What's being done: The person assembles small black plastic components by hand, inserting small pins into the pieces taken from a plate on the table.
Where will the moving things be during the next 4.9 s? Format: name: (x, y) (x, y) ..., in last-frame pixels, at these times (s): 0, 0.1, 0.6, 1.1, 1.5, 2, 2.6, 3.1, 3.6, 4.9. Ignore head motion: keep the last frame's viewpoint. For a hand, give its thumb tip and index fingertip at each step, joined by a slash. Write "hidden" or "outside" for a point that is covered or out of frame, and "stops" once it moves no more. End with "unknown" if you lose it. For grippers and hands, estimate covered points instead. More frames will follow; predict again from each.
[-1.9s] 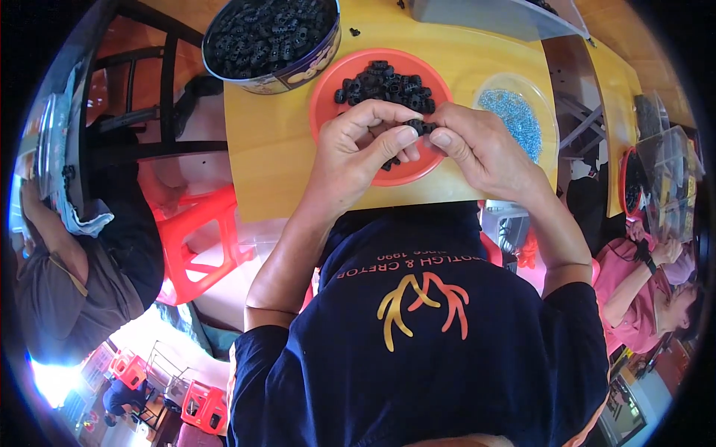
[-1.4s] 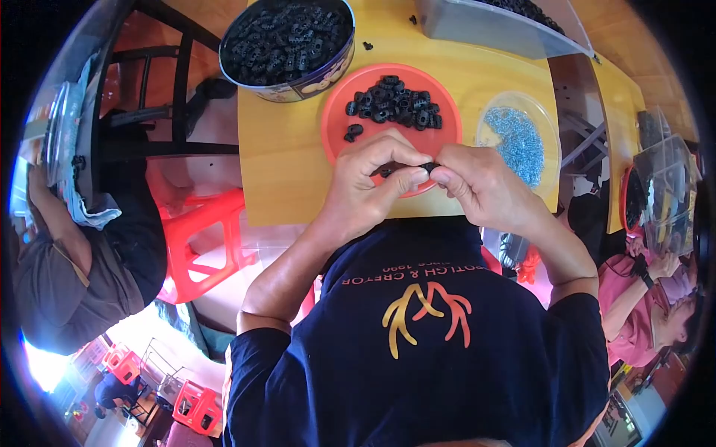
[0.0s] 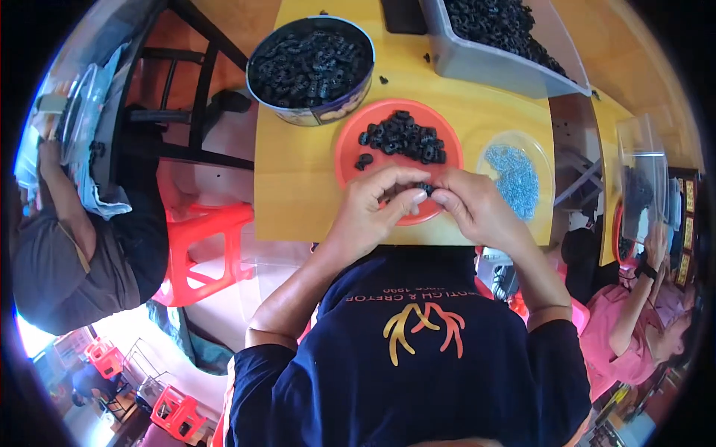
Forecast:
black oval plastic housing: (424, 189) (423, 191) (418, 209) (418, 208) (417, 211) hidden hidden hidden hidden hidden
black oval plastic housing: (366, 159) (366, 159) (366, 159) (366, 159) (366, 159) (366, 159) (368, 158) (369, 157) (367, 154) (408, 166)
left hand: (419, 195)/(422, 180) (419, 197)/(422, 185) (412, 214)/(414, 204) (412, 212)/(415, 207) (409, 213)/(415, 205) (315, 96)/(313, 85) (380, 150)/(380, 141) (361, 158)/(360, 151) (367, 158)/(366, 143) (402, 178)/(403, 162)
right hand: (434, 197)/(438, 189) (434, 199)/(440, 189) (430, 219)/(436, 208) (427, 218)/(436, 208) (426, 222)/(431, 212) (447, 189)/(450, 181) (445, 188)/(450, 183) (438, 190)/(446, 186) (429, 197)/(430, 187) (434, 180)/(425, 171)

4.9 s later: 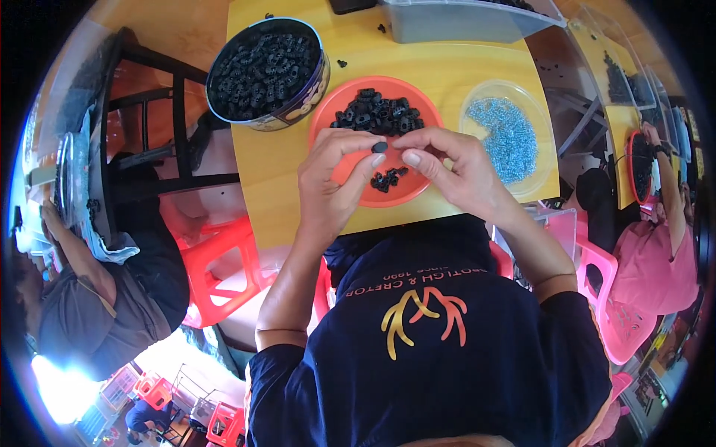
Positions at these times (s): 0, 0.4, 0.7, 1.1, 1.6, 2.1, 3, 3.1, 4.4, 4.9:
black oval plastic housing: (379, 148) (396, 167) (401, 177) (422, 198) (399, 176) (399, 176) (432, 162) (434, 162) (379, 215) (334, 202)
small silvery-blue metal pin: hidden hidden hidden hidden hidden hidden (468, 150) (463, 153) (385, 212) (340, 200)
left hand: (379, 160)/(375, 144) (389, 178)/(387, 161) (394, 183)/(389, 172) (411, 204)/(406, 192) (392, 182)/(391, 171) (392, 181)/(391, 171) (424, 167)/(423, 157) (425, 167)/(424, 157) (374, 219)/(374, 207) (331, 209)/(329, 196)
right hand: (410, 156)/(400, 148) (407, 168)/(402, 169) (411, 185)/(408, 176) (432, 198)/(423, 193) (491, 138)/(487, 132) (487, 135)/(489, 128) (479, 155)/(471, 145) (475, 159)/(466, 149) (424, 206)/(413, 192) (413, 172)/(412, 165)

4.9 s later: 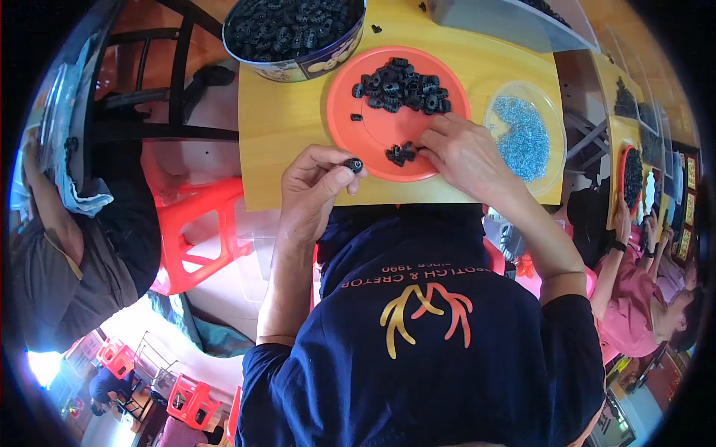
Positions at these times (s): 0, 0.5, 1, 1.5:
black oval plastic housing: (354, 165) (362, 148) (366, 147) (397, 126)
small silvery-blue metal pin: (357, 165) (365, 146) (370, 146) (401, 125)
small black plastic insert: (420, 149) (418, 139) (417, 128) (415, 115)
left hand: (346, 173)/(345, 159) (355, 154)/(355, 143) (360, 152)/(361, 142) (390, 133)/(393, 119)
right hand: (430, 152)/(430, 145) (428, 144)/(433, 134) (427, 142)/(432, 132) (427, 117)/(416, 108)

